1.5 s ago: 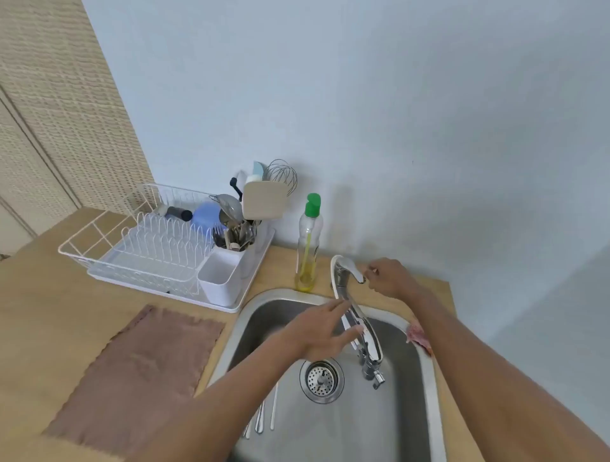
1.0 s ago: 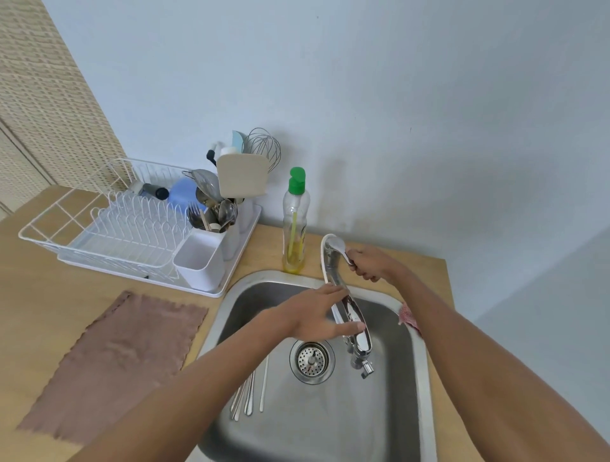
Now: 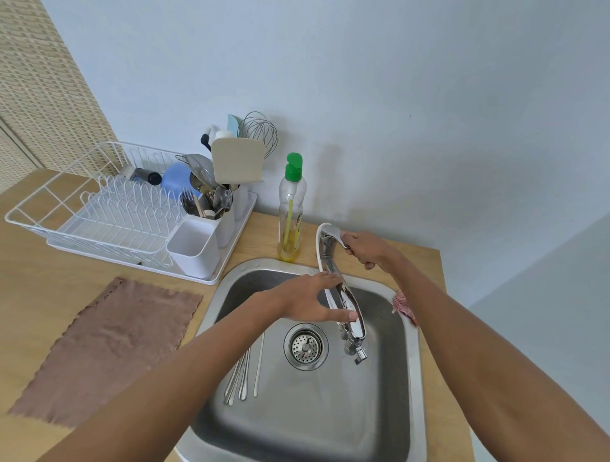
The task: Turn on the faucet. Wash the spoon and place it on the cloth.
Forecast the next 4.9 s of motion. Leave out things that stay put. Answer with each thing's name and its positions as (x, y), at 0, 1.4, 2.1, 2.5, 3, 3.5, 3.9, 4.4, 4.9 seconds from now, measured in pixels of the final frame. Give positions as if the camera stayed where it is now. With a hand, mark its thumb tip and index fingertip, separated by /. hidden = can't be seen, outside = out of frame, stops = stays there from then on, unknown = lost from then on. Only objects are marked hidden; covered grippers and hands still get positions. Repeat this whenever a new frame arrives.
pink mesh sponge: (402, 305) (397, 308) (338, 371) (328, 371) (332, 365) (330, 366) (322, 363) (325, 361) (316, 350)
long thin metal spoon: (259, 363) (259, 363) (259, 363) (259, 363) (263, 345) (290, 383) (304, 384) (295, 382) (280, 373)
left hand: (356, 317)/(342, 275) (343, 319)/(337, 280) (258, 354)/(256, 354) (262, 348)/(255, 348) (272, 347)/(270, 349) (304, 374)/(301, 386) (307, 383)/(294, 413) (301, 383)/(297, 406) (293, 380)/(287, 405)
right hand: (343, 231)/(351, 248) (389, 281)/(416, 273) (357, 356)/(339, 350) (346, 377)/(337, 366) (351, 371)/(337, 358) (338, 371)/(333, 356) (332, 361)/(331, 353) (331, 347)/(320, 352) (325, 336)/(315, 342)

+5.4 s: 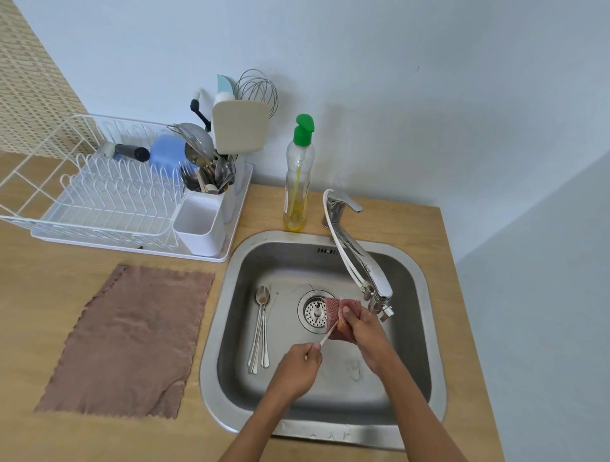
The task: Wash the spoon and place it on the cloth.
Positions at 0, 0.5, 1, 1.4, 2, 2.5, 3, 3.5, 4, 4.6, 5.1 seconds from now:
pink mesh sponge: (341, 317) (347, 326) (354, 324) (357, 328) (356, 329) (353, 327) (354, 329) (353, 324) (352, 325) (348, 330) (350, 332)
left hand: (317, 341)/(316, 366) (311, 333)/(304, 359) (318, 329)/(314, 355) (319, 331)/(314, 357) (316, 330)/(312, 356) (313, 326)/(309, 354) (317, 325)/(313, 353) (313, 324)/(305, 351) (311, 327)/(304, 354) (311, 331)/(312, 358) (312, 334)/(313, 359)
right hand: (343, 311)/(335, 314) (347, 318)/(343, 322) (357, 320)/(353, 321) (352, 325)/(353, 319) (355, 322)/(355, 314) (351, 320)/(351, 316) (356, 320)/(356, 319) (353, 312)/(355, 310) (351, 313)/(354, 313) (346, 323)/(349, 325) (351, 328)/(351, 324)

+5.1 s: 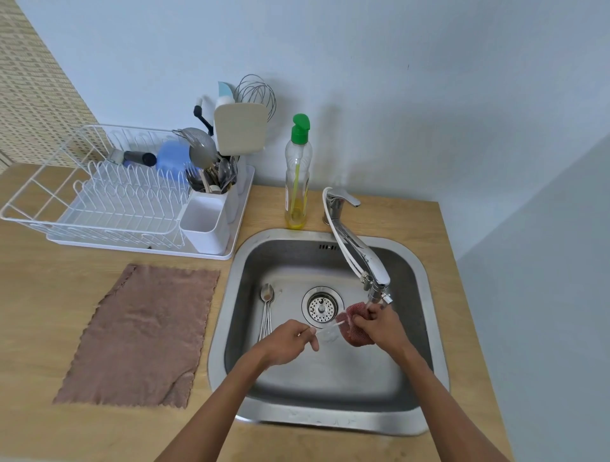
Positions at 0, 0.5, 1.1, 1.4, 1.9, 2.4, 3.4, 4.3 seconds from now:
right hand: (353, 320)/(353, 316) (357, 317)/(359, 318) (360, 316)/(363, 322) (358, 313)/(358, 314) (359, 319)/(357, 317) (360, 314)/(359, 317) (364, 314)/(361, 313) (365, 307)/(364, 320)

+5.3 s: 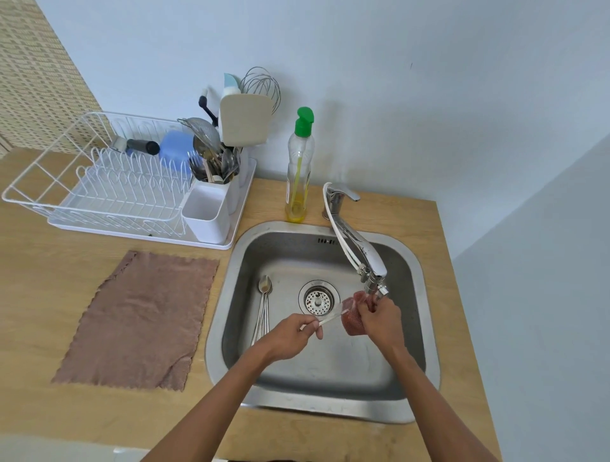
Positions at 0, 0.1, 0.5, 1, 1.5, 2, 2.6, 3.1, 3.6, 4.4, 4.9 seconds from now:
pink mesh sponge: (354, 315) (352, 318) (351, 318) (355, 318) (358, 318) (355, 314) (355, 314) (351, 309) (345, 301) (355, 318) (356, 333)
long thin metal spoon: (334, 316) (332, 319) (330, 318) (331, 319) (336, 319) (335, 316) (334, 312) (339, 333) (340, 327) (369, 342) (341, 290)
left hand: (318, 320)/(322, 337) (313, 324)/(317, 341) (313, 322)/(317, 341) (314, 322)/(318, 341) (320, 320)/(325, 339) (320, 316)/(324, 336) (315, 313)/(319, 332) (329, 344)/(333, 368) (336, 341)/(341, 364) (335, 323)/(339, 337) (327, 266)/(327, 271)
right hand: (361, 302)/(358, 306) (353, 309)/(352, 305) (353, 308)/(354, 310) (354, 309)/(356, 311) (362, 306)/(363, 313) (359, 302)/(361, 311) (355, 304)/(357, 308) (357, 294)/(350, 297) (351, 290)/(345, 288) (361, 304)/(354, 304) (356, 316)/(349, 324)

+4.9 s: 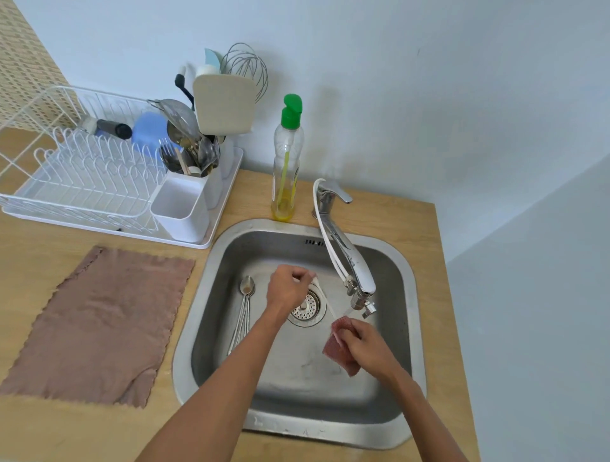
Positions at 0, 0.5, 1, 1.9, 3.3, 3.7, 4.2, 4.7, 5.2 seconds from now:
pink mesh sponge: (340, 347) (339, 343) (351, 335) (333, 328) (342, 335) (341, 337) (342, 324) (344, 331) (345, 326)
long thin metal spoon: (326, 299) (327, 297) (311, 298) (310, 354) (346, 343) (312, 304) (309, 316) (309, 325) (299, 320)
left hand: (313, 272)/(313, 277) (313, 272)/(314, 277) (278, 283)/(284, 290) (293, 374)/(296, 377) (335, 288)/(333, 300) (286, 280)/(285, 285) (274, 320)/(275, 321) (276, 329)/(276, 328) (267, 325)/(269, 324)
right hand: (341, 328)/(333, 336) (336, 325)/(338, 341) (352, 314)/(355, 334) (335, 317)/(330, 315) (336, 325)/(335, 329) (337, 329)/(339, 333) (346, 307)/(343, 311) (350, 312)/(349, 326) (354, 306)/(349, 315)

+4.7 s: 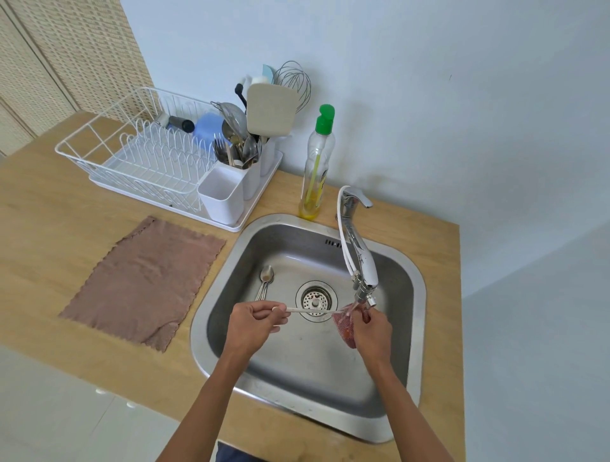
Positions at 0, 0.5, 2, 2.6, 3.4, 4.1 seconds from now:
long thin metal spoon: (314, 311) (306, 305) (339, 315) (323, 328) stops
left hand: (283, 307)/(284, 308) (276, 303)/(278, 303) (318, 309)/(312, 321) (309, 334)/(304, 343) (306, 329)/(303, 334) (304, 325)/(303, 332)
right hand: (355, 309)/(352, 321) (359, 303)/(353, 310) (364, 310)/(358, 311) (346, 307)/(337, 303) (351, 316)/(345, 311) (352, 316)/(358, 325)

